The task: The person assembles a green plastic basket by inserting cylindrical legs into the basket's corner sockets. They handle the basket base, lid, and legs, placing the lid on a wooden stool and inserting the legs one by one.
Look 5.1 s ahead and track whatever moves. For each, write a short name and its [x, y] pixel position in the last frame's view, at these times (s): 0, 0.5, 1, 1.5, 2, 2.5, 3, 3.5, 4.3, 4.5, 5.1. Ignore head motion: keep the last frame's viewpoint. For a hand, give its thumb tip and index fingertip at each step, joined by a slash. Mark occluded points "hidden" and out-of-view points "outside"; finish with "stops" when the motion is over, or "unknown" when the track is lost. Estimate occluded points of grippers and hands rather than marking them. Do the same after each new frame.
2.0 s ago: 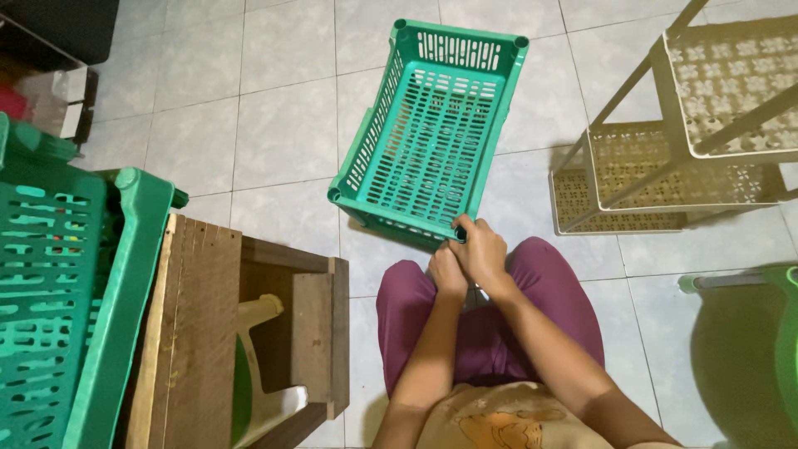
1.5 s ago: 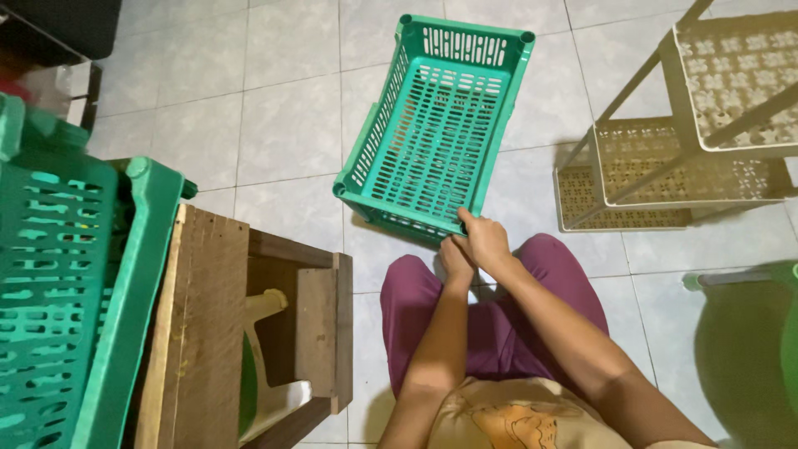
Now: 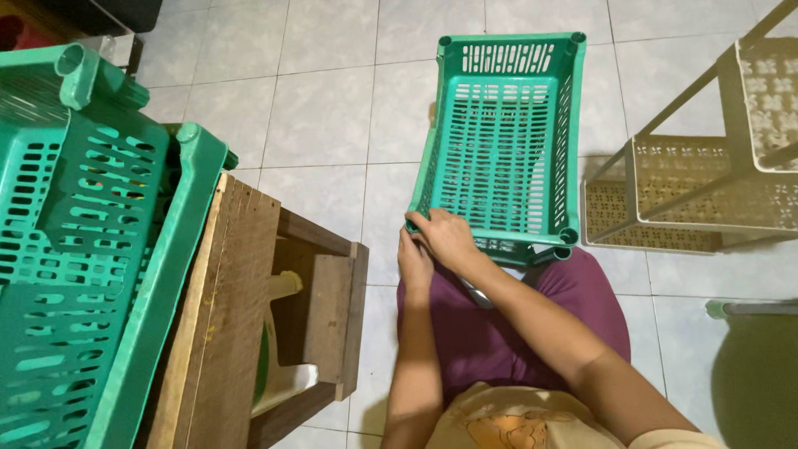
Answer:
green plastic basket: [499, 150] [496, 145] [497, 140] [468, 139] [457, 136] [467, 127] [468, 133] [480, 143] [492, 144] [505, 139] [514, 139]
green rack base with legs: [517, 258] [513, 255] [470, 247] [477, 229] [485, 211] [470, 206] [462, 210] [409, 186] [412, 177] [418, 141] [530, 246]
left hand: [424, 235]/[411, 220] [432, 228]/[417, 219] [491, 227]/[454, 231] [458, 233]/[441, 227] [447, 237]/[428, 232] [391, 212]/[366, 214] [421, 184]/[392, 182] [502, 260]/[484, 240] [491, 260]/[487, 251] [469, 250]/[463, 243] [461, 242]/[450, 229]
right hand: [412, 237]/[408, 214] [416, 225]/[411, 206] [565, 197]/[578, 198] [475, 223]/[471, 235] [540, 131]/[543, 107] [525, 161]/[535, 140] [576, 183]/[584, 180] [504, 254]/[517, 228] [479, 247]/[492, 233] [456, 236]/[475, 226] [439, 225]/[464, 217]

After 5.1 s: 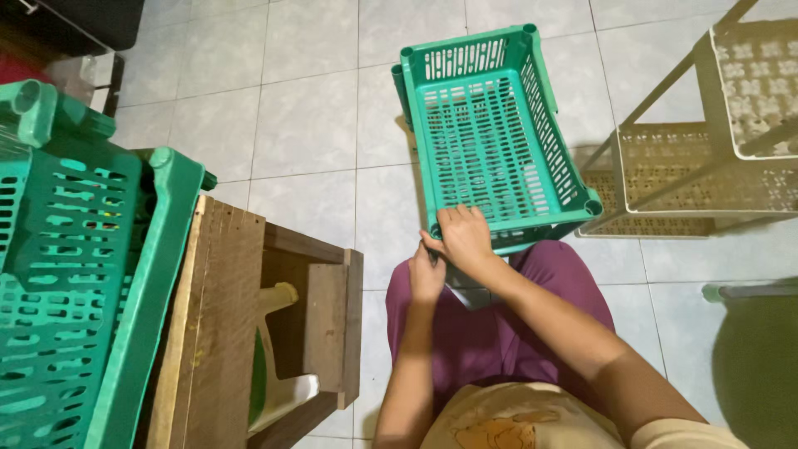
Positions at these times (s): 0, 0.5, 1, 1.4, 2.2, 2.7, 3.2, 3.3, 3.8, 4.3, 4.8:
green plastic basket: [489, 141] [476, 143] [464, 130] [460, 127] [454, 139] [461, 131] [457, 125] [458, 120] [471, 122] [489, 59] [313, 144]
green rack base with legs: [514, 244] [479, 251] [464, 244] [458, 238] [445, 243] [452, 143] stops
left hand: [444, 246]/[433, 233] [535, 238]/[536, 237] [539, 197]/[545, 199] [537, 206]/[541, 204] [539, 240]/[530, 241] [484, 227]/[485, 214] [471, 218]/[461, 209] [465, 216]/[462, 206] [447, 192]/[463, 178] outside/[348, 28] unknown
right hand: [420, 233]/[444, 222] [592, 217]/[613, 193] [569, 209]/[585, 193] [563, 208]/[577, 193] [536, 230]/[555, 208] [544, 217]/[565, 201] [573, 217]/[568, 195] [584, 176]/[577, 167] [569, 100]/[568, 98] outside unknown

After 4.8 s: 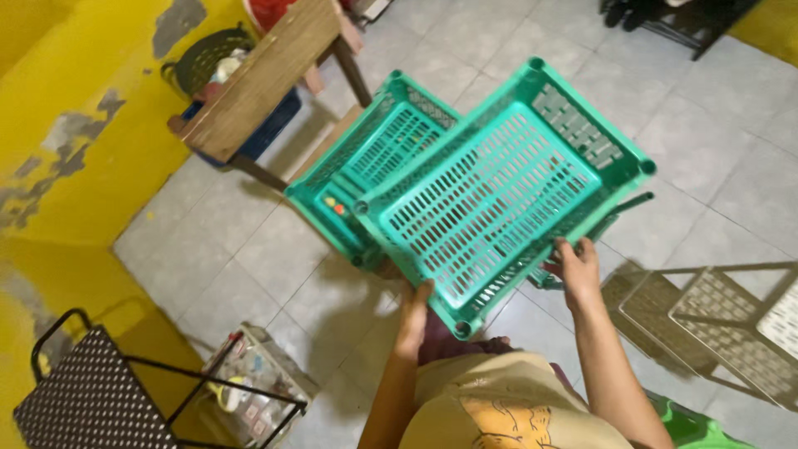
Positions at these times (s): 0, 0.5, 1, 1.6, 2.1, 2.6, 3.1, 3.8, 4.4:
green plastic basket: [501, 200] [396, 147] [391, 164] [389, 172] [373, 176] stops
green rack base with legs: [586, 243] [586, 243] [586, 243] [586, 243] [586, 243] [586, 243] [586, 273] [574, 273] [567, 277]
green cylindrical leg: hidden [564, 292] [564, 292] [564, 292] [564, 292] [564, 292] [557, 316] [557, 317] [563, 307]
left hand: [429, 284]/[416, 263] [310, 226]/[311, 218] [307, 214]/[311, 215] [358, 202]/[344, 186] [569, 278]/[577, 269] [578, 310]/[578, 307] [553, 314]/[562, 306] [550, 312]/[556, 309] [550, 324]/[556, 304]
right hand: [560, 239]/[562, 236] [425, 175]/[433, 172] [410, 171]/[421, 173] [464, 213]/[462, 211] [578, 292]/[574, 290] [605, 330]/[606, 330] [556, 312]/[566, 313] stops

